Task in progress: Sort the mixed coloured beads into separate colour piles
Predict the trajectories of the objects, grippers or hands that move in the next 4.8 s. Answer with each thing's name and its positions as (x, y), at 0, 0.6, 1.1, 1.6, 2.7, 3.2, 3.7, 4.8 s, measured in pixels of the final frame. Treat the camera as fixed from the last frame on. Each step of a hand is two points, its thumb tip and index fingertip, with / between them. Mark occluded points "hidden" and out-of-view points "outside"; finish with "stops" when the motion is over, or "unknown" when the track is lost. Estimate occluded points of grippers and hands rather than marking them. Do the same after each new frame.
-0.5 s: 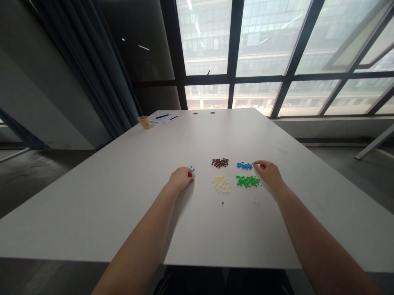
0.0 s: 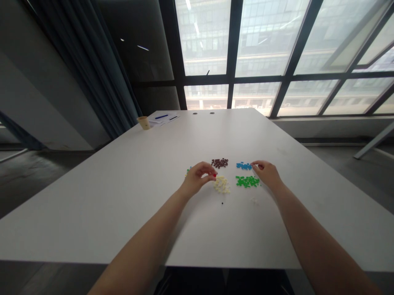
red bead: (215, 175) (221, 182) (223, 182) (234, 178) (245, 171) (247, 172) (273, 176) (271, 178)
left hand: (217, 178)/(211, 170) (223, 184)/(218, 172) (225, 183)/(219, 172) (213, 173)/(211, 171) (225, 190)/(231, 189) (194, 175)/(192, 170) (187, 175)/(189, 174) (188, 175)/(192, 174)
right hand: (253, 165)/(251, 166) (229, 184)/(225, 177) (224, 185)/(223, 185) (246, 175)/(242, 175) (246, 166)/(242, 168) (250, 166)/(245, 167) (274, 176)/(271, 178) (273, 177)/(270, 176)

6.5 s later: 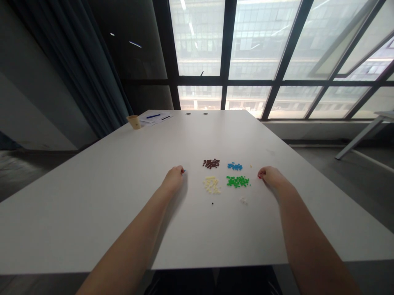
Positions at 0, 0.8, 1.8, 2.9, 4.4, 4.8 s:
pale yellow bead: hidden (199, 165) (208, 183) (253, 166) hidden (250, 167)
green bead: hidden hidden hidden (181, 174) (202, 174) (206, 177)
left hand: (180, 175)/(185, 174) (200, 169)/(198, 164) (208, 175)/(209, 167) (180, 179)/(181, 175) (202, 173)/(199, 165) (206, 177)/(203, 168)
right hand: (263, 177)/(258, 178) (240, 167)/(237, 168) (220, 177)/(215, 173) (255, 167)/(253, 168) (232, 169)/(229, 169) (214, 183)/(210, 179)

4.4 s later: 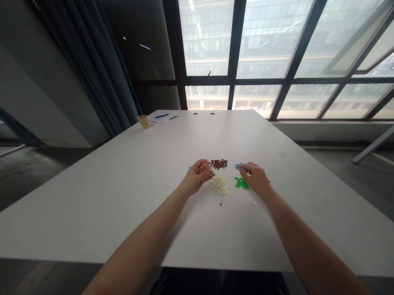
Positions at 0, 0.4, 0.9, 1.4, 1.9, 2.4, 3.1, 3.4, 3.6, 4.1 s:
green bead: (211, 174) (215, 177) (222, 178) (247, 178) hidden hidden hidden hidden hidden hidden
blue bead: hidden hidden hidden hidden (191, 172) (192, 172) (208, 174) (217, 175) (219, 177) (249, 169)
left hand: (211, 173)/(208, 165) (216, 177)/(212, 168) (222, 178)/(219, 172) (188, 173)/(194, 171) (189, 175)/(195, 173) (191, 171)/(196, 168) (213, 175)/(217, 163) (214, 176)/(218, 163) (218, 179)/(222, 167) (189, 169)/(191, 167)
right hand: (241, 169)/(237, 169) (223, 184)/(219, 179) (226, 179)/(222, 179) (247, 177)/(246, 178) (247, 172)/(246, 174) (247, 171)/(245, 172) (239, 174)/(236, 176) (229, 177)/(225, 176) (221, 180)/(219, 180) (250, 169)/(249, 171)

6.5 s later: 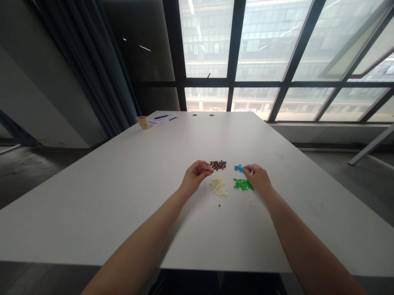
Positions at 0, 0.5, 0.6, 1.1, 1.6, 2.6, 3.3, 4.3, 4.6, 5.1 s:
blue bead: (213, 171) (216, 176) (218, 175) (219, 177) (246, 173) hidden hidden hidden hidden hidden
blue bead: (189, 168) (189, 168) (189, 168) (189, 168) (188, 168) hidden (209, 170) (251, 171) (247, 173) hidden
left hand: (212, 172)/(209, 166) (216, 176)/(212, 170) (217, 177)/(213, 171) (218, 178)/(216, 172) (184, 167)/(190, 163) (202, 164)/(197, 168) (210, 168)/(211, 169) (212, 170)/(209, 170) (208, 169)/(206, 167) (188, 170)/(189, 171)
right hand: (245, 169)/(243, 171) (225, 178)/(223, 175) (221, 180)/(220, 177) (221, 179)/(219, 180) (247, 173)/(246, 174) (249, 168)/(247, 168) (244, 168)/(242, 167) (253, 172)/(251, 172) (248, 174)/(248, 176) (249, 171)/(248, 172)

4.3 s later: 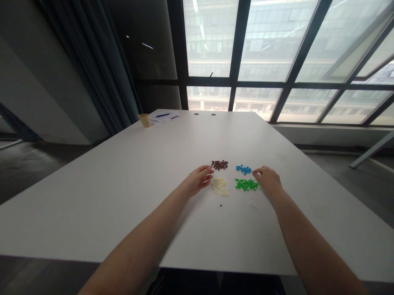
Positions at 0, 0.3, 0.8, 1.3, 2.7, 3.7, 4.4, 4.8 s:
green bead: hidden hidden (189, 174) (189, 174) (221, 180) (257, 182) hidden hidden
left hand: (213, 170)/(211, 169) (210, 168)/(207, 167) (190, 169)/(190, 170) (192, 176)/(191, 176) (221, 182)/(218, 176) (186, 176)/(190, 171) (186, 181)/(187, 179) (188, 180)/(191, 179)
right hand: (254, 172)/(253, 173) (250, 175)/(249, 176) (250, 172)/(250, 173) (248, 170)/(250, 174) (228, 183)/(223, 177) (260, 182)/(257, 182) (257, 173)/(254, 173) (255, 174)/(253, 175)

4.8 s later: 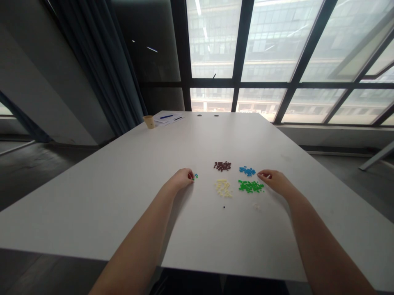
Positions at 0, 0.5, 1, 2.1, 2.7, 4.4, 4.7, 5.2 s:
green bead: hidden hidden (209, 172) (224, 182) (267, 190) hidden hidden hidden
left hand: (191, 181)/(194, 180) (191, 177)/(196, 177) (209, 172)/(209, 173) (224, 184)/(222, 182) (195, 183)/(197, 178) (209, 168)/(208, 167) (213, 170)/(213, 169) (219, 174)/(217, 172)
right hand: (259, 176)/(257, 177) (258, 176)/(257, 178) (257, 176)/(256, 178) (227, 185)/(224, 185) (270, 190)/(268, 192) (259, 179)/(257, 180) (250, 178)/(248, 180) (241, 178)/(238, 177)

